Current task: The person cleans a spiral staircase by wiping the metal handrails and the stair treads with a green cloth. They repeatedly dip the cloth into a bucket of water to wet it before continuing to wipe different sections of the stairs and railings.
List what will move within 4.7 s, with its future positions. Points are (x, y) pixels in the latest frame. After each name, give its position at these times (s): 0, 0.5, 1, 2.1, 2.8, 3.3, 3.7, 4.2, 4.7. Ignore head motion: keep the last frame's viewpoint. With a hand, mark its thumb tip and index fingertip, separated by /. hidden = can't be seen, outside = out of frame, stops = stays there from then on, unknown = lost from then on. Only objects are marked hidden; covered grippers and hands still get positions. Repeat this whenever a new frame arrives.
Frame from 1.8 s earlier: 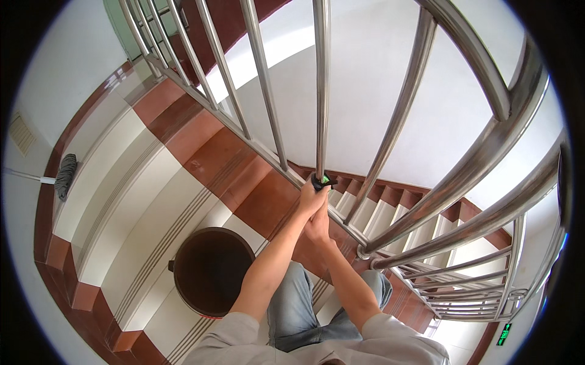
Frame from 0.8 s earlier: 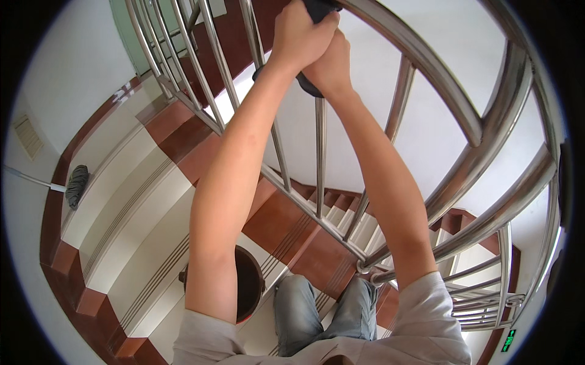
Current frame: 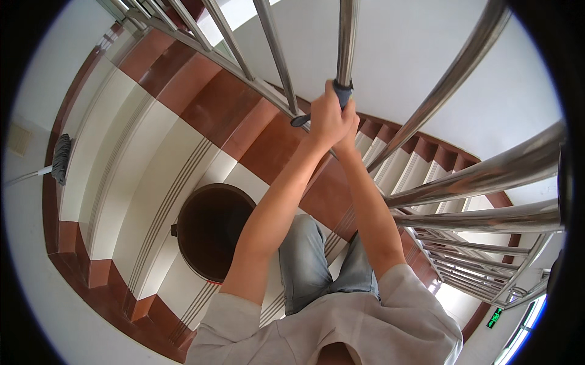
green and dark gray cloth: (340, 96) (335, 130) (299, 109) (267, 92) (279, 103) (288, 113) (324, 137) (326, 136) (324, 130)
brown plastic bucket: (218, 233) (218, 233) (218, 233) (218, 233) (218, 233) (218, 233) (218, 233) (223, 233) (197, 248)
left hand: (349, 96)/(338, 90) (346, 135)/(336, 125) (294, 124)/(285, 98) (294, 92)/(296, 89) (260, 98)/(263, 97) (299, 124)/(284, 99) (314, 145)/(324, 135) (311, 133)/(321, 129) (305, 129)/(323, 120)
right hand: (317, 113)/(334, 105) (333, 142)/(336, 138) (291, 135)/(297, 122) (299, 153)/(299, 139) (312, 171)/(311, 164) (317, 200)/(315, 197) (347, 207)/(345, 204) (256, 224)/(257, 206) (225, 248)/(223, 229)

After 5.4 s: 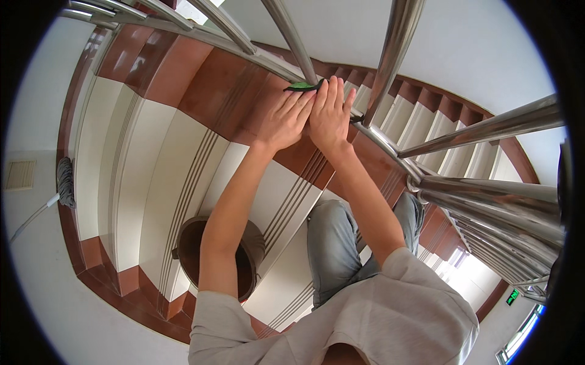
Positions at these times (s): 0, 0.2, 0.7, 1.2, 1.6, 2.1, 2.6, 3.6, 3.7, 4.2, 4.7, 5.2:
green and dark gray cloth: (311, 89) (308, 90) (316, 97) (313, 76) (327, 91) (340, 109) (338, 139) (410, 216) (389, 218) (384, 199) (437, 197) (538, 123)
left hand: (301, 114)/(312, 95) (302, 110)/(310, 96) (322, 103)/(326, 97) (312, 81)/(304, 62) (283, 79)/(320, 70) (313, 95)/(346, 92) (311, 132)/(337, 125) (423, 236)/(431, 197) (420, 234)/(430, 197) (459, 245)/(450, 212) (401, 213)/(401, 195) unknown
right hand: (318, 108)/(327, 82) (316, 101)/(323, 85) (321, 103)/(330, 90) (320, 98)/(329, 61) (330, 105)/(337, 74) (347, 123)/(349, 98) (341, 171)/(333, 149) (455, 252)/(457, 213) (468, 238)/(444, 210) (436, 208)/(423, 190) (447, 199)/(439, 183) (508, 94)/(520, 78)

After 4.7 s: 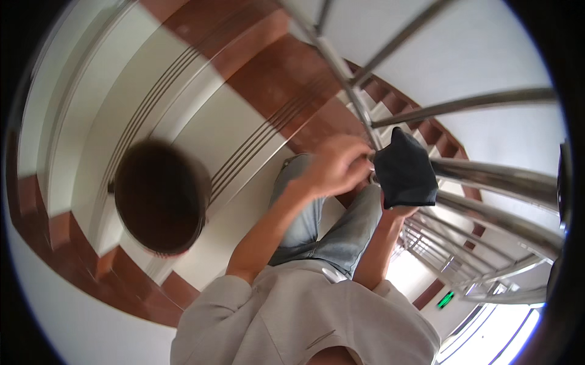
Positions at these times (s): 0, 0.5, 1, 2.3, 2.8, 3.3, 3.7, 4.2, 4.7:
green and dark gray cloth: (405, 172) (523, 115) hidden (375, 121) (371, 131) (394, 152) (400, 183) (358, 144) (371, 140)
right hand: (414, 175)/(409, 160) (499, 96)/(511, 91) unknown

